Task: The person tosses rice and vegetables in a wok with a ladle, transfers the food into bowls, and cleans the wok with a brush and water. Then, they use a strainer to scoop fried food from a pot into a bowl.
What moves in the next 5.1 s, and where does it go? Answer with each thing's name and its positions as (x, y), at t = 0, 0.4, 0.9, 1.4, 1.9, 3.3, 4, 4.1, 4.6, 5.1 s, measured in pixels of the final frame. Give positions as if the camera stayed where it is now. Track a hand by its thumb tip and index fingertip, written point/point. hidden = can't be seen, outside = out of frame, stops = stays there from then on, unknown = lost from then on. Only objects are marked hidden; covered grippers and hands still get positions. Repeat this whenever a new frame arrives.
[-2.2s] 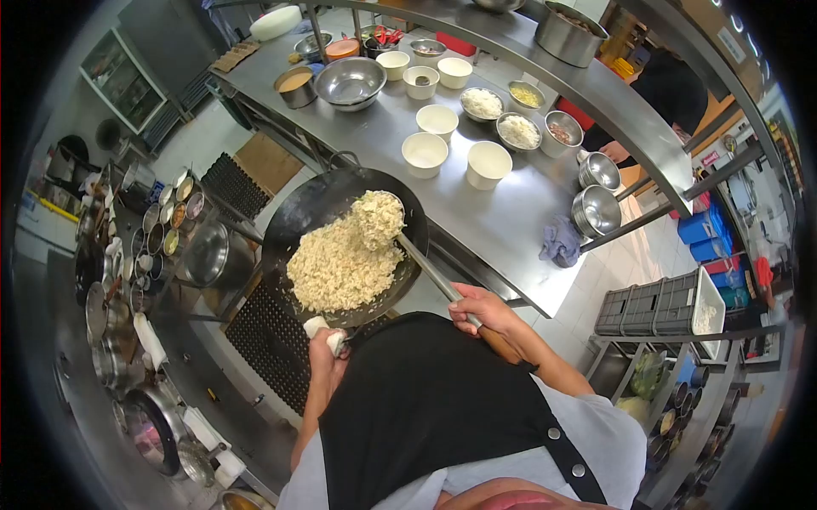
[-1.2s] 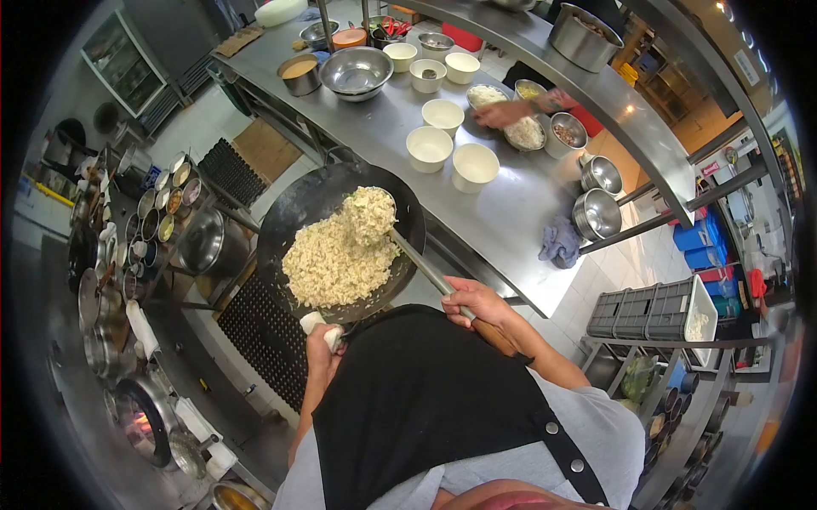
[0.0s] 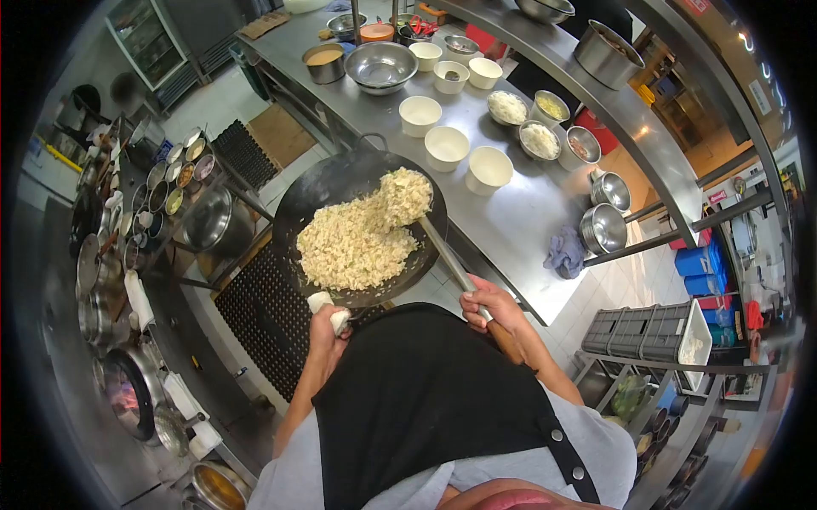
black wok: (360, 227) (356, 226) (350, 223) (346, 228) (322, 212) (317, 225) (328, 177) (324, 182) (317, 191) (251, 218)
steel ladle with wooden handle: (448, 255) (462, 243) (478, 198) (490, 180) (383, 227) (377, 268) (452, 140) (452, 140) (391, 179) (325, 230)
small white cloth: (328, 311) (324, 309) (322, 307) (329, 316) (305, 284) (288, 296) (308, 262) (306, 268) (298, 277) (240, 290)
left hand: (339, 303)/(338, 307) (333, 301)/(333, 303) (331, 300)/(331, 302) (337, 310)/(336, 311) (310, 276)/(310, 277) (295, 293)/(295, 292) (315, 255)/(315, 255) (314, 261)/(313, 262) (304, 268)/(306, 267) (245, 285)/(246, 285)
right hand: (467, 292)/(454, 277) (485, 284)/(472, 265) (478, 229)/(481, 210) (488, 218)/(499, 194) (415, 282)/(414, 247) (396, 298)/(396, 286) (460, 167)/(463, 142) (460, 171)/(464, 146) (425, 229)/(424, 199) (348, 283)/(352, 246)

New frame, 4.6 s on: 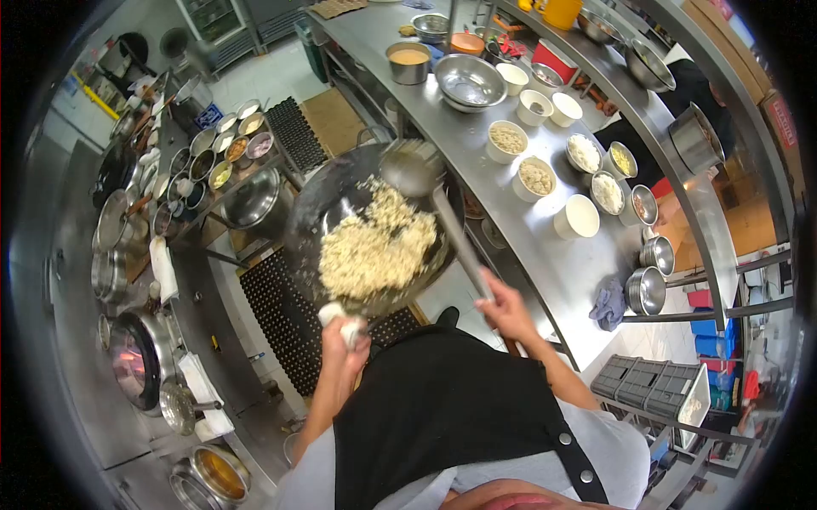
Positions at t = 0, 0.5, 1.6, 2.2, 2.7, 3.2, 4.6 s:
black wok: (373, 229) (296, 252) (464, 280) (448, 286) (397, 318) (344, 309) (458, 271)
steel ladle with wooden handle: (454, 232) (381, 296) (541, 347) (589, 288) (588, 301) (437, 365) (599, 284)
small white cloth: (340, 320) (275, 318) (405, 354) (401, 374) (358, 396) (324, 382) (403, 357)
left hand: (348, 312)/(349, 310) (282, 315)/(282, 314) (417, 353)/(415, 348) (412, 369)/(410, 371) (368, 392)/(367, 391) (332, 379)/(329, 375) (414, 353)/(411, 354)
right hand: (480, 296)/(484, 261) (397, 355)/(406, 315) (560, 385)/(552, 368) (582, 322)/(596, 298) (566, 355)/(591, 332) (444, 423)/(456, 388) (589, 321)/(601, 297)

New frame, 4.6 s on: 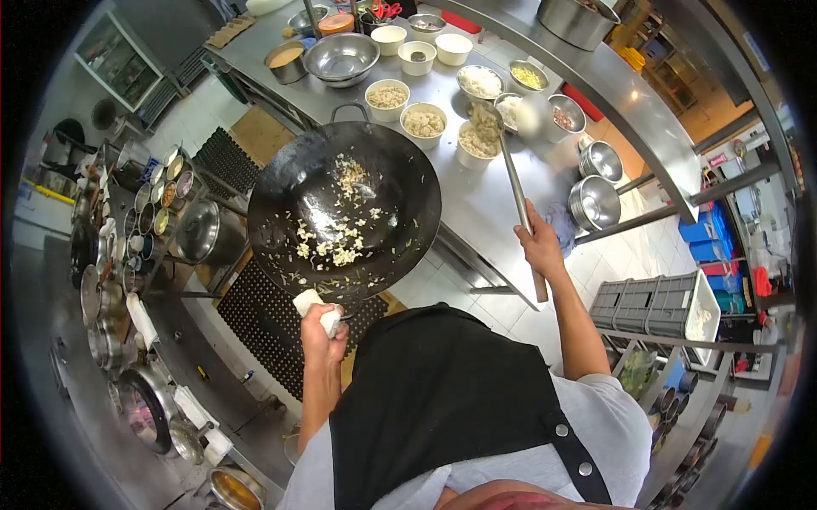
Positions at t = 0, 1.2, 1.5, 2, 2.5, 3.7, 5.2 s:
black wok: (345, 212) (347, 107) (325, 94) (319, 96) (326, 96) (380, 83) (154, 395)
steel ladle with wooden handle: (514, 186) (376, 89) (387, 176) (385, 171) (406, 172) (541, 151) (102, 319)
small white cloth: (317, 309) (283, 179) (258, 162) (257, 158) (265, 154) (369, 149) (163, 432)
left hand: (326, 303)/(325, 304) (295, 179)/(293, 177) (270, 160)/(268, 161) (267, 157)/(264, 156) (275, 150)/(274, 150) (383, 143)/(375, 144) (158, 426)/(161, 427)
right hand: (518, 227)/(525, 200) (383, 135)/(393, 114) (435, 228)/(430, 203) (428, 213)/(423, 187) (451, 220)/(447, 192) (582, 197)/(578, 171) (123, 326)/(123, 319)

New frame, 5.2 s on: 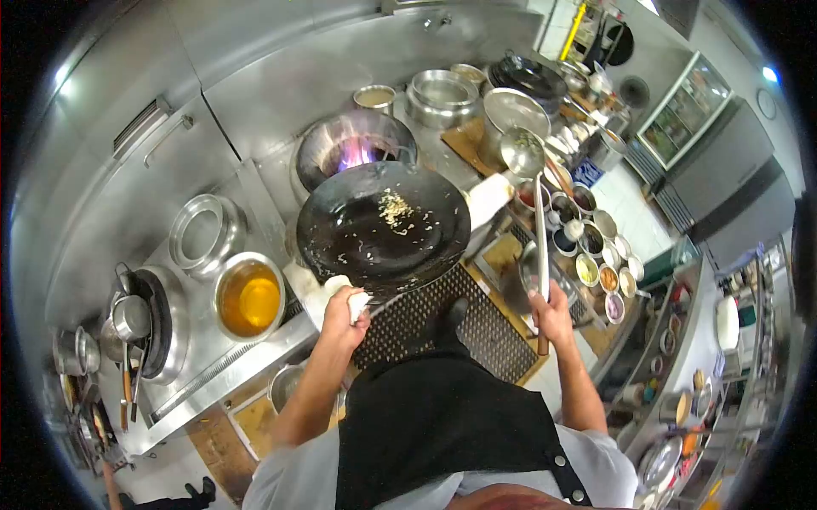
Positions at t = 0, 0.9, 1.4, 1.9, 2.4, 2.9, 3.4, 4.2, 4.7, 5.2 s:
black wok: (383, 229) (354, 157) stops
steel ladle with wooden handle: (540, 227) (400, 93) (433, 131) (442, 90) (446, 90) (422, 138) (454, 94) (419, 106) (420, 45) (452, 91)
small white cloth: (346, 293) (357, 195) (359, 212) (362, 276) (361, 216) (355, 198) (347, 304) (334, 247) (336, 245) (348, 194)
perforated steel strainer: (310, 235) (310, 235) (310, 235) (310, 235) (310, 235) (310, 235) (317, 244) (296, 213) (275, 212) (321, 149)
left hand: (356, 284)/(355, 292) (360, 188)/(359, 193) (353, 198)/(361, 203) (365, 266)/(366, 268) (347, 207)/(358, 209) (350, 186)/(357, 190) (353, 288)/(349, 295) (331, 238)/(333, 240) (338, 237)/(329, 242) (359, 187)/(350, 198)
right hand: (532, 291)/(534, 282) (410, 100)/(412, 105) (464, 144)/(462, 147) (449, 118)/(451, 107) (454, 102)/(454, 106) (458, 148)/(454, 152) (451, 109)/(455, 104) (440, 117)/(442, 122) (419, 55)/(420, 54) (453, 97)/(455, 99)

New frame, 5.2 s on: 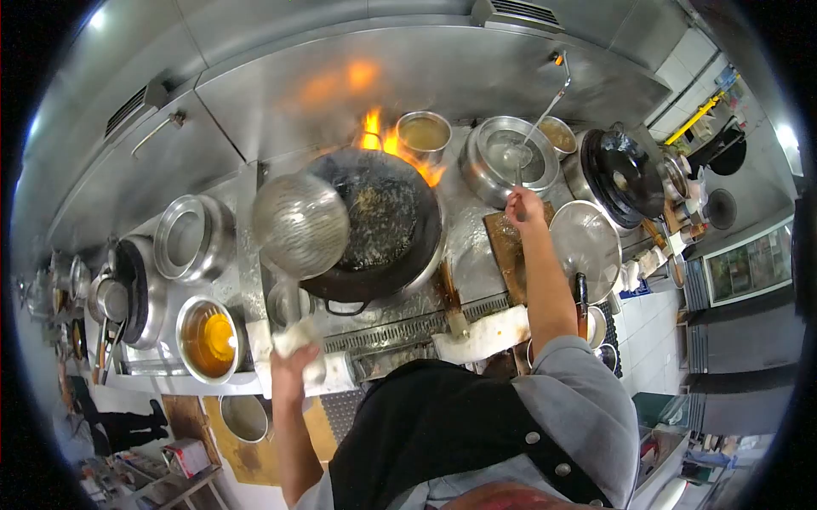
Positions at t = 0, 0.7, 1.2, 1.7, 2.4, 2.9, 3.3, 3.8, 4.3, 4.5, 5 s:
steel ladle with wooden handle: (517, 176) (404, 245) (359, 323) (335, 294) (421, 319) stops
small white cloth: (299, 344) (337, 270) (260, 365) (291, 405) (316, 380) (331, 372) (332, 311) (328, 304) (316, 300) stops
perforated steel strainer: (300, 228) (373, 200) (234, 240) (281, 318) (286, 312) stops
bamboo wok brush: (451, 301) (451, 301) (451, 301) (450, 302) (448, 303) (468, 313) (329, 232) (327, 202) (298, 249) (352, 265) (377, 249)
left hand: (310, 347)/(304, 340) (353, 265)/(352, 265) (274, 370)/(258, 356) (295, 400)/(298, 392) (323, 377)/(324, 367) (334, 365)/(340, 360) (327, 299)/(340, 300) (331, 300)/(323, 301) (322, 294)/(312, 292) (318, 298)/(307, 297) (327, 301)/(315, 304)
right hand: (516, 184)/(516, 189) (427, 261)/(420, 248) (387, 325)/(387, 318) (374, 300)/(372, 290) (465, 317)/(478, 305) (480, 335)/(485, 316) (336, 245)/(346, 239) (335, 221)/(338, 210) (309, 268)/(308, 251) (369, 275)/(368, 258) (383, 251)/(386, 240)

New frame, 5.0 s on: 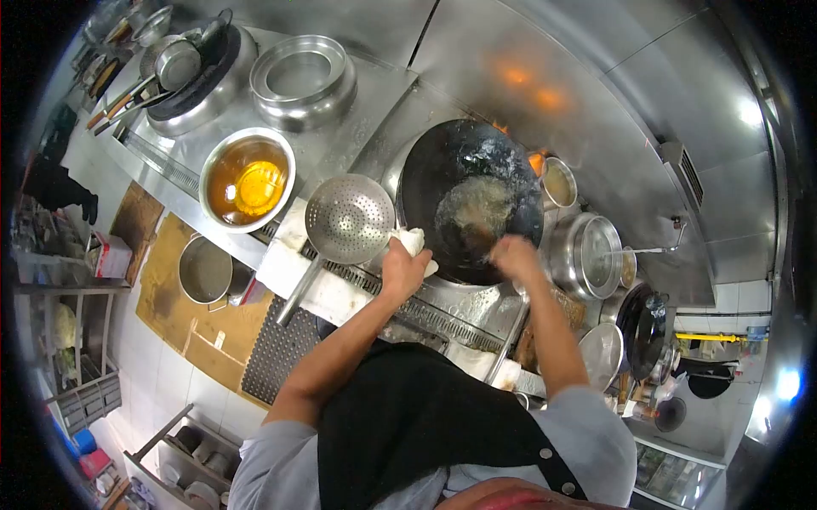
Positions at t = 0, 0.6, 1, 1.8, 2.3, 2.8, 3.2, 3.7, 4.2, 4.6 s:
small white cloth: (414, 247) (413, 247) (414, 246) (414, 245) (414, 247) (413, 247) (414, 247) (412, 246) (417, 247) (430, 267)
bamboo wok brush: (481, 242) (494, 186) (501, 182) (526, 225) (510, 175) (581, 90) (525, 148) (463, 188) (466, 234) (528, 277)
left hand: (425, 252)/(405, 242) (426, 247)/(406, 240) (425, 250)/(406, 240) (425, 248)/(405, 238) (425, 249)/(405, 238) (425, 250)/(410, 239) (427, 250)/(410, 238) (426, 251)/(410, 238) (434, 243)/(425, 239) (440, 264)/(441, 266)
right hand: (495, 251)/(499, 244) (492, 210)/(496, 209) (510, 211)/(516, 206) (549, 245)/(548, 229) (517, 204)/(523, 192) (573, 112)/(579, 106) (515, 155)/(521, 155) (475, 203)/(475, 199) (477, 246)/(478, 231) (531, 300)/(545, 286)

